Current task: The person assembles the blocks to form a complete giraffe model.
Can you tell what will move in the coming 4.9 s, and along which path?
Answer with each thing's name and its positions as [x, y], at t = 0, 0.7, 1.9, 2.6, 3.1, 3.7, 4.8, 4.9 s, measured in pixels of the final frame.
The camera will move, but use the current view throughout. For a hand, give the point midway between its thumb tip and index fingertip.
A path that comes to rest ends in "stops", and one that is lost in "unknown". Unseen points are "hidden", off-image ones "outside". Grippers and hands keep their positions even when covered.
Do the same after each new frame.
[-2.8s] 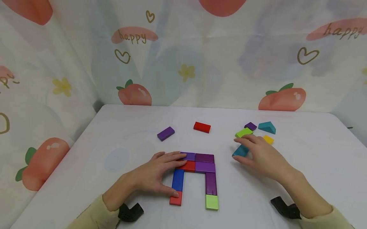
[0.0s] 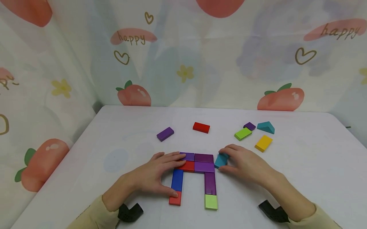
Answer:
red rectangular block: [201, 127] [201, 127] [202, 129] [218, 137] [217, 136] [223, 140] [228, 145] [228, 145]
right hand: [225, 162] [224, 147] [212, 129] [228, 132] [221, 137] [227, 141] [231, 144] [231, 144]

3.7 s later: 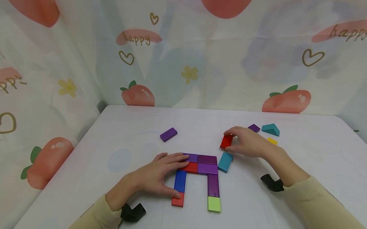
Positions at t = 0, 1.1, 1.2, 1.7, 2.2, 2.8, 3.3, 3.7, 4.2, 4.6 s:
lime green rectangular block: [249, 134] [249, 134] [249, 134] [249, 134] [249, 134] [247, 136] [243, 135] [237, 135] stops
right hand: [231, 142] [235, 146] [235, 146] [234, 145] [243, 136] [251, 136] [248, 136] [243, 135] stops

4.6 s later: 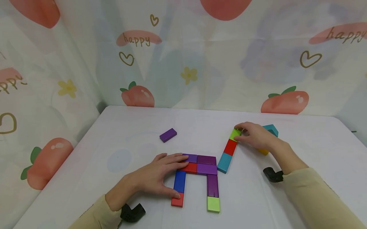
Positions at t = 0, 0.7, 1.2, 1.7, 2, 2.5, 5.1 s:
yellow rectangular block: [264, 151] [264, 151] [264, 151] [264, 151] [264, 151] [267, 146] [240, 124]
right hand: [240, 134] [253, 126] [258, 129] [261, 130] [265, 134] [267, 146] [246, 123]

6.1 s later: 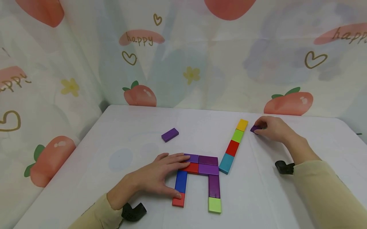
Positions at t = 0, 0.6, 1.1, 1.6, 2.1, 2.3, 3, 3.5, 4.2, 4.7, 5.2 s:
small purple square block: [256, 128] [251, 117] [247, 117] stops
teal triangular block: [269, 131] [269, 131] [269, 131] [269, 131] [269, 131] [269, 131] [269, 131] [270, 132] [267, 132] [263, 129] [259, 124]
right hand: [261, 129] [256, 117] [252, 117] [250, 118] [251, 119] [253, 118] [272, 124] [275, 129] [272, 130] [269, 127] [264, 123]

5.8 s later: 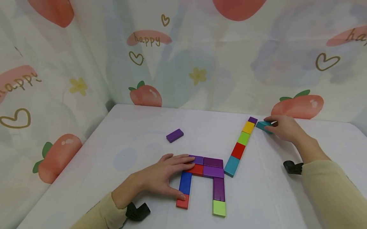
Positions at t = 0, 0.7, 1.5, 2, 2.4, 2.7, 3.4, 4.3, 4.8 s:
purple rectangular block: [175, 135] [175, 135] [175, 135] [175, 135] [175, 135] [175, 135] [175, 135] [169, 142] [171, 149]
right hand: [270, 125] [270, 123] [254, 137] [233, 159] [224, 175] [220, 179] stops

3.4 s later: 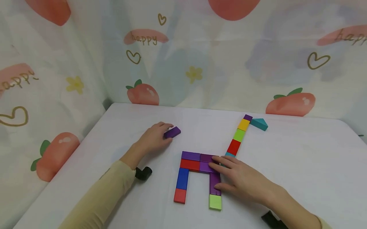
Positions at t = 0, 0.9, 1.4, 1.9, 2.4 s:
purple rectangular block: [172, 133] [167, 139] [169, 146] [170, 155] [171, 157]
left hand: [179, 133] [173, 139] [176, 149] [177, 157] [178, 159]

